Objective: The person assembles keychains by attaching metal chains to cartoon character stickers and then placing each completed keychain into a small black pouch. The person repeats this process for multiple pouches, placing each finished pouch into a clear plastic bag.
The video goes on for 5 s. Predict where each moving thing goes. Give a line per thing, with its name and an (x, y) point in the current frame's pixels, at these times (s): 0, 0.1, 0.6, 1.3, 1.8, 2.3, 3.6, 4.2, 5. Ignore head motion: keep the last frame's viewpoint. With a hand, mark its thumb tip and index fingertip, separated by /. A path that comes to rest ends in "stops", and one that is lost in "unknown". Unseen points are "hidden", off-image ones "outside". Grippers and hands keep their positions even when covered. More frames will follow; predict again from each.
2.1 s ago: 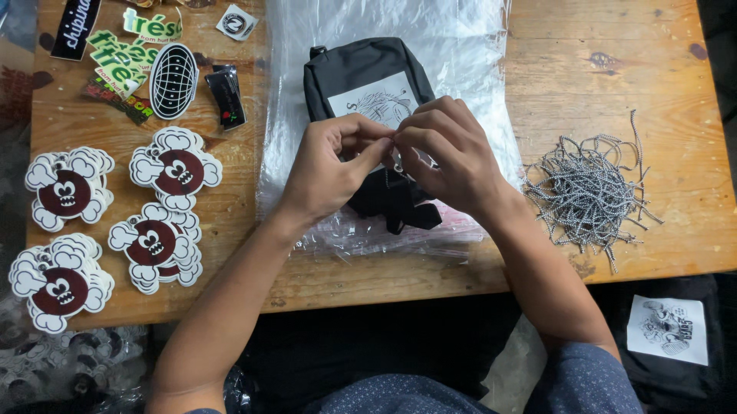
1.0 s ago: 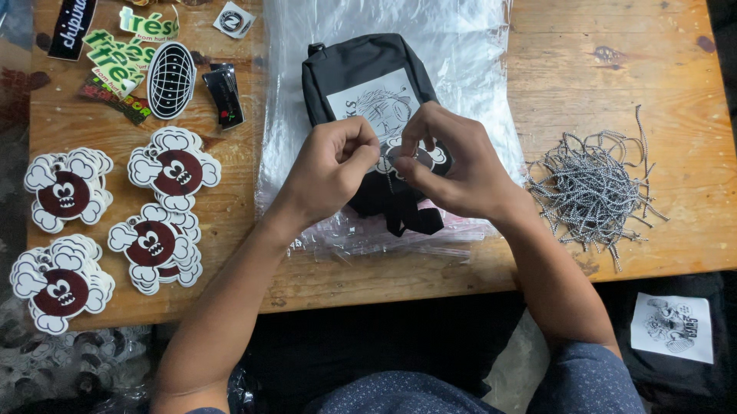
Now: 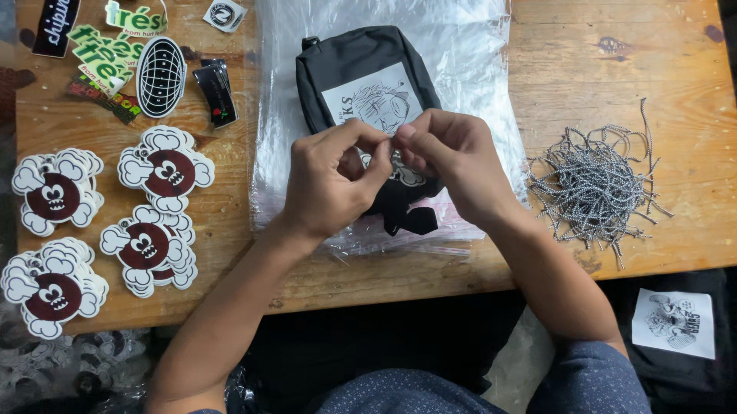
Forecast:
black pouch with white face-drawing patch: (368, 101) (368, 101) (368, 101) (368, 101) (368, 101) (368, 101) (368, 101) (376, 123) (378, 129)
skull and crossbones cartoon tag: (405, 168) (408, 166) (410, 163) (413, 159) (401, 160) (398, 154) (406, 175) (417, 163) (381, 140)
black-and-white tag cord: (393, 144) (392, 148) (386, 156) (388, 156) (393, 145) (393, 135) (390, 215) (398, 208) (393, 186)
left hand: (384, 142)/(389, 149) (381, 140)/(391, 146) (376, 143)/(379, 148) (381, 135)/(391, 142) (379, 137)/(389, 142) (377, 133)/(380, 134) (389, 175)/(375, 161) (399, 162)/(385, 168) (346, 128)/(288, 112)
right hand: (399, 128)/(395, 143) (397, 135)/(392, 138) (397, 135)/(388, 145) (402, 132)/(389, 133) (402, 131)/(401, 127) (411, 130)/(409, 120) (406, 160)/(422, 146) (402, 233)/(424, 229) (441, 153)/(460, 152)

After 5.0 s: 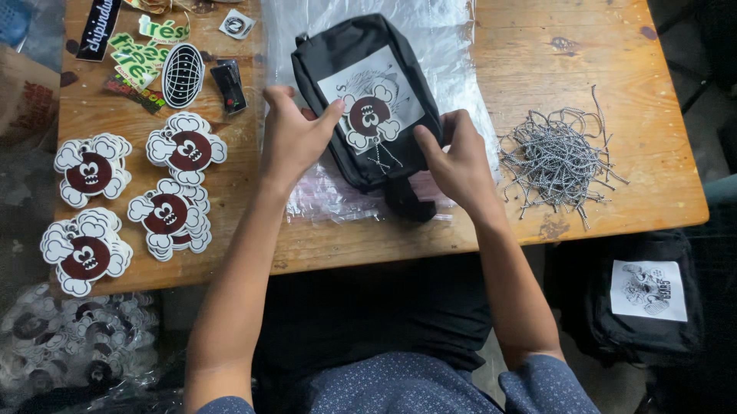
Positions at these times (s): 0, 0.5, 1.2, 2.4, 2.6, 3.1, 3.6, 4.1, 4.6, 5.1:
black pouch with white face-drawing patch: (366, 101) (421, 119) (463, 175) (428, 135) (413, 102) (401, 75) (408, 52) (405, 59) stops
skull and crossbones cartoon tag: (370, 116) (423, 137) (468, 185) (444, 150) (417, 112) (402, 84) (410, 64) (404, 73) stops
black-and-white tag cord: (381, 156) (432, 182) (492, 217) (435, 191) (425, 170) (401, 118) hidden hidden hidden hidden
left hand: (340, 103)/(291, 95) (410, 122)/(381, 131) (355, 160)/(353, 147) (434, 142)/(435, 150) (440, 144)/(444, 159) (317, 157)/(319, 128) (307, 171)/(312, 164) (310, 178)/(306, 174) (378, 119)/(375, 90) (385, 113)/(380, 72)
right hand: (421, 125)/(438, 128) (444, 164)/(457, 149) (488, 194)/(522, 158) (452, 172)/(475, 156) (436, 139)/(450, 129) (426, 125)/(430, 125) (422, 112)/(425, 108) (428, 158)/(449, 135) (422, 105)/(435, 80) (396, 96)/(406, 56)

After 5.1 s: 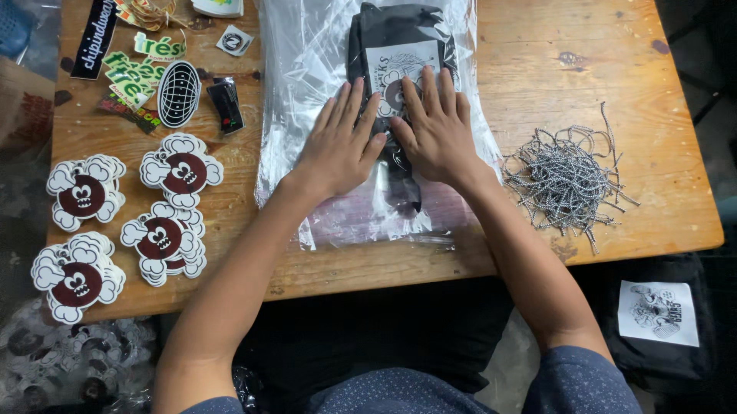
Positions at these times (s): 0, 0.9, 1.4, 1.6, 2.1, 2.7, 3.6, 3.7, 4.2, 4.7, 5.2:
black pouch with white face-drawing patch: (402, 78) (402, 78) (402, 78) (402, 78) (402, 78) (402, 78) (402, 78) (402, 78) (402, 78) (415, 125) (412, 137)
skull and crossbones cartoon tag: (396, 92) (396, 92) (396, 92) (396, 92) (396, 92) (396, 92) (396, 92) (396, 92) (396, 92) (412, 141) (408, 154)
clear plastic bag: (371, 109) (371, 109) (371, 109) (371, 109) (371, 113) (381, 106) (380, 108) (380, 111) (381, 117) (388, 150) (385, 165)
small black sticker with red mark: hidden (210, 104) (205, 112) (234, 102) (440, 193) (411, 110) hidden hidden hidden hidden (419, 127)
left hand: (383, 136)/(378, 93) (208, 109)/(206, 91) (195, 131)/(195, 112) (226, 124)/(227, 106) (383, 210)/(390, 186) (409, 155)/(422, 156) (361, 219)/(368, 174) (327, 215)/(341, 182) (300, 222)/(305, 205) (302, 277)/(311, 276) (308, 276)/(353, 251)
right hand: (394, 118)/(406, 77) (250, 128)/(238, 105) (245, 125)/(250, 135) (240, 103)/(238, 98) (468, 209)/(456, 198) (392, 184)/(390, 144) (364, 209)/(415, 153) (401, 234)/(441, 193) (490, 226)/(485, 194) (504, 261)/(497, 265) (475, 260)/(457, 243)

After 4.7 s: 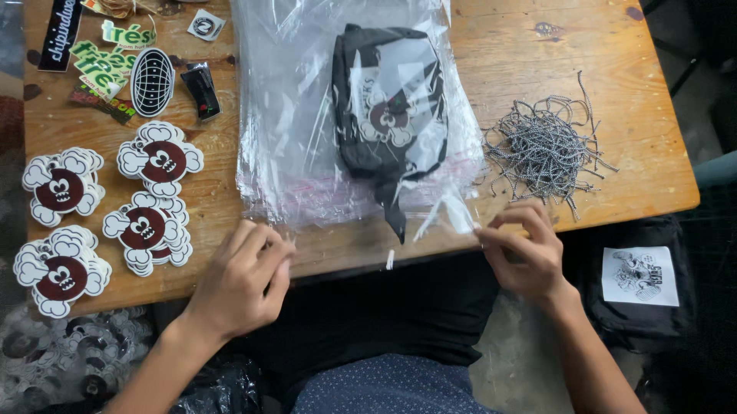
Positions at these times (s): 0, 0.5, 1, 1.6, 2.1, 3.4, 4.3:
black pouch with white face-drawing patch: (390, 101) (387, 114) (387, 114) (387, 114) (387, 114) (387, 114) (467, 127)
clear plastic bag: (363, 127) (361, 143) (352, 106) (348, 92) (347, 96) (345, 99) (479, 107)
left hand: (285, 258)/(294, 257) (292, 258)/(333, 229) (268, 197)/(311, 197) (270, 151)/(269, 167) (283, 159)/(259, 152) (360, 185)/(353, 137) (347, 132)/(341, 98)
right hand: (483, 231)/(476, 235) (457, 233)/(436, 215) (477, 160)/(462, 170) (444, 130)/(453, 147) (441, 135)/(448, 125) (430, 136)/(456, 133) (535, 140)/(526, 118)

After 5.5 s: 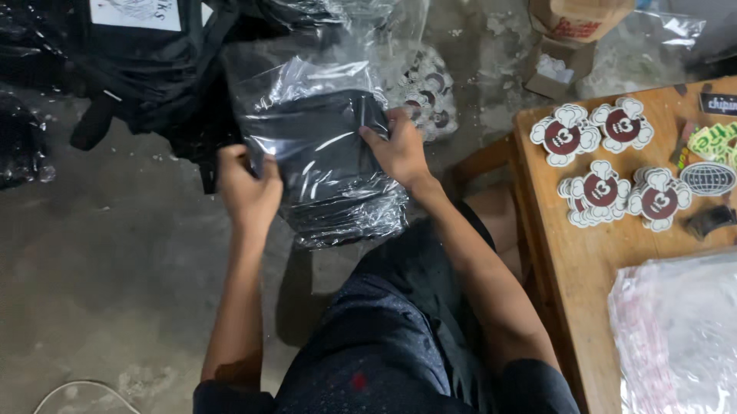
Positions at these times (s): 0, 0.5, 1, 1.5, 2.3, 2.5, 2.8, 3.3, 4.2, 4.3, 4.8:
black pouch with white face-drawing patch: (322, 147) (328, 144) (469, 179) hidden hidden hidden hidden hidden hidden hidden hidden
clear plastic bag: (313, 121) (325, 116) (471, 150) hidden hidden hidden hidden hidden hidden hidden hidden
left hand: (267, 158)/(246, 150) (287, 161)/(267, 164) (599, 214)/(615, 181) outside outside outside outside outside outside outside outside
right hand: (363, 130)/(385, 118) (371, 128)/(395, 119) outside outside outside outside outside outside outside outside outside

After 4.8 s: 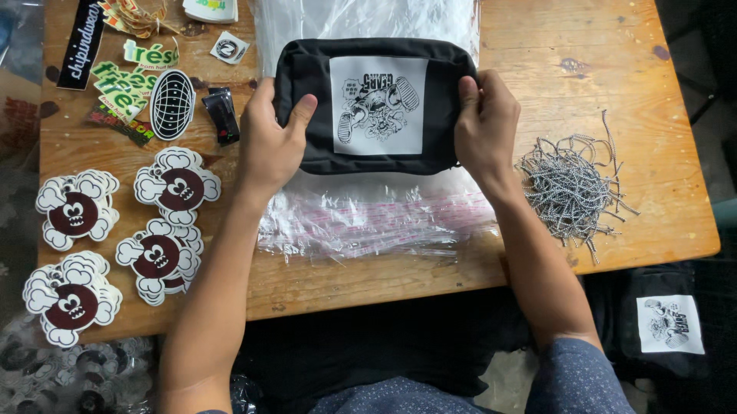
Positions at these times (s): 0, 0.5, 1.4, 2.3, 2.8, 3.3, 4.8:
black pouch with white GEAR5 patch: (377, 106) (382, 129) (377, 139) stops
left hand: (313, 93)/(289, 112) (312, 87)/(294, 108) (325, 114)/(301, 77) (361, 149)/(336, 92) (413, 142)/(411, 96) (585, 187)/(582, 173) (75, 289)/(67, 273)
right hand: (469, 80)/(469, 99) (450, 80)/(469, 93) (406, 110)/(423, 82) (398, 130)/(399, 90) (455, 119)/(461, 97) (617, 125)/(621, 126) (139, 227)/(145, 197)

